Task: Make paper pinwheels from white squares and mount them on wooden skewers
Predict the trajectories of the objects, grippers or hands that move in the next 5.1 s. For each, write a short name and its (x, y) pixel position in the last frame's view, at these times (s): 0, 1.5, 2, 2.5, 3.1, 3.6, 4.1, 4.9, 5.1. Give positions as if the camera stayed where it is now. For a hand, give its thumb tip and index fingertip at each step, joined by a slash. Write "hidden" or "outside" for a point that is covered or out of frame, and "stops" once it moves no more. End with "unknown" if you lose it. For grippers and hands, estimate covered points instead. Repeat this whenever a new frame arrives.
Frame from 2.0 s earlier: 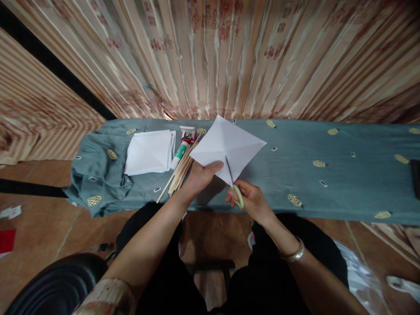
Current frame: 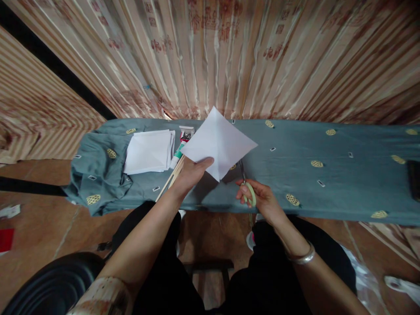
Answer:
creased white paper square: (217, 144) (231, 158) (212, 139) (217, 142) (219, 145) (218, 146) stops
scissors with pale green handles: (246, 184) (257, 167) (238, 189) (236, 189) (235, 190) (235, 191) (233, 190) stops
left hand: (214, 158)/(207, 143) (235, 172)/(230, 165) (217, 156)/(211, 143) (220, 159)/(215, 145) (220, 159)/(216, 147) (220, 158)/(215, 145) (220, 158)/(216, 146) (218, 158)/(215, 152) (218, 158)/(215, 153)
right hand: (240, 187)/(236, 186) (240, 173)/(247, 166) (235, 196)/(227, 192) (231, 197)/(224, 194) (229, 198)/(224, 195) (227, 199)/(224, 194) (223, 201)/(223, 194) stops

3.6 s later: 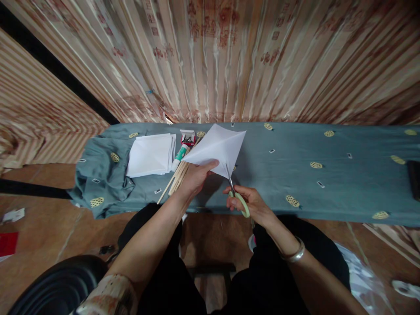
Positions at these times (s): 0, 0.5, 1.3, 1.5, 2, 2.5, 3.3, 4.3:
creased white paper square: (218, 149) (218, 148) (217, 151) (217, 151) (218, 151) (223, 153) (225, 157) (222, 148)
left hand: (220, 161)/(215, 148) (220, 160)/(215, 149) (218, 161)/(215, 155) (218, 161)/(215, 155) (219, 162)/(216, 157) (222, 165)/(219, 161) (225, 168)/(223, 164) (211, 150)/(207, 148)

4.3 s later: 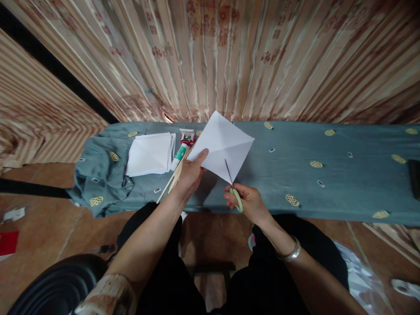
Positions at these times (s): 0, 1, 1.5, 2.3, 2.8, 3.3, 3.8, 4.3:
creased white paper square: (222, 147) (225, 149) (225, 151) (225, 150) (224, 151) (215, 146) (218, 158) (229, 183)
scissors with pale green handles: (233, 187) (235, 188) (235, 187) (236, 187) (236, 187) (235, 190) (273, 176) (262, 183)
left hand: (211, 149)/(207, 147) (214, 152)/(210, 148) (214, 153)/(210, 147) (214, 152)/(210, 146) (214, 153)/(210, 146) (204, 147)/(202, 146) (206, 155)/(203, 153) (220, 171)/(219, 169)
right hand: (222, 195)/(225, 193) (223, 194)/(226, 193) (223, 194)/(226, 194) (223, 194)/(227, 195) (223, 193)/(227, 194) (227, 200)/(228, 198) (260, 181)/(260, 179) (249, 191)/(251, 182)

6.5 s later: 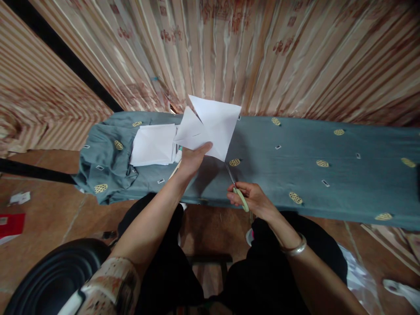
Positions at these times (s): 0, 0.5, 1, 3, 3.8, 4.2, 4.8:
creased white paper square: (210, 129) (220, 134) hidden (219, 137) (222, 143) stops
left hand: (215, 142)/(202, 126) (222, 150)/(213, 137) unknown

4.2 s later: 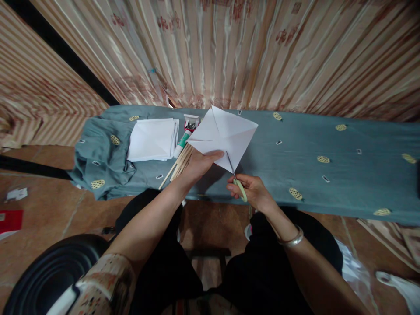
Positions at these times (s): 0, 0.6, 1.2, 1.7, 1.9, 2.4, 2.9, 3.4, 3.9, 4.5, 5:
creased white paper square: (222, 137) (224, 138) (225, 140) (226, 142) (227, 142) (228, 143) (228, 143) (227, 143) (223, 141) (220, 144) (238, 171)
scissors with pale green handles: (236, 179) (236, 178) (237, 178) (237, 178) (237, 178) (237, 178) (237, 177) (237, 178) (237, 179) (271, 170) (273, 168)
left hand: (225, 151)/(220, 139) (227, 153)/(223, 143) (227, 156)/(222, 144) (227, 158)/(222, 150) (227, 158)/(222, 150) (229, 159)/(224, 152) (229, 159)/(224, 154) (228, 159)/(224, 152) (226, 155)/(222, 147) (219, 159)/(215, 147) (228, 181)/(229, 172)
right hand: (225, 188)/(228, 186) (225, 187)/(228, 185) (225, 187)/(229, 186) (226, 187)/(229, 186) (226, 187)/(229, 186) (225, 186)/(229, 186) (226, 185)/(229, 187) (225, 185)/(229, 187) (226, 189)/(228, 186) (260, 170)/(257, 171) (259, 174)/(259, 170)

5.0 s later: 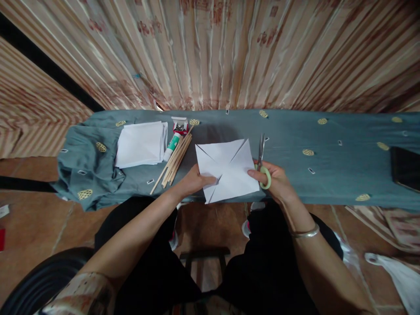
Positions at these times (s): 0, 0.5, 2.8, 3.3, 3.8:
creased white paper square: (227, 170) (233, 154) hidden (207, 138) (206, 138)
scissors with pale green handles: (261, 164) (266, 158) (230, 184) stops
left hand: (218, 181)/(219, 171) (216, 164)/(224, 165) unknown
right hand: (247, 172)/(248, 168) (248, 164)/(251, 160) (222, 192)/(221, 190) stops

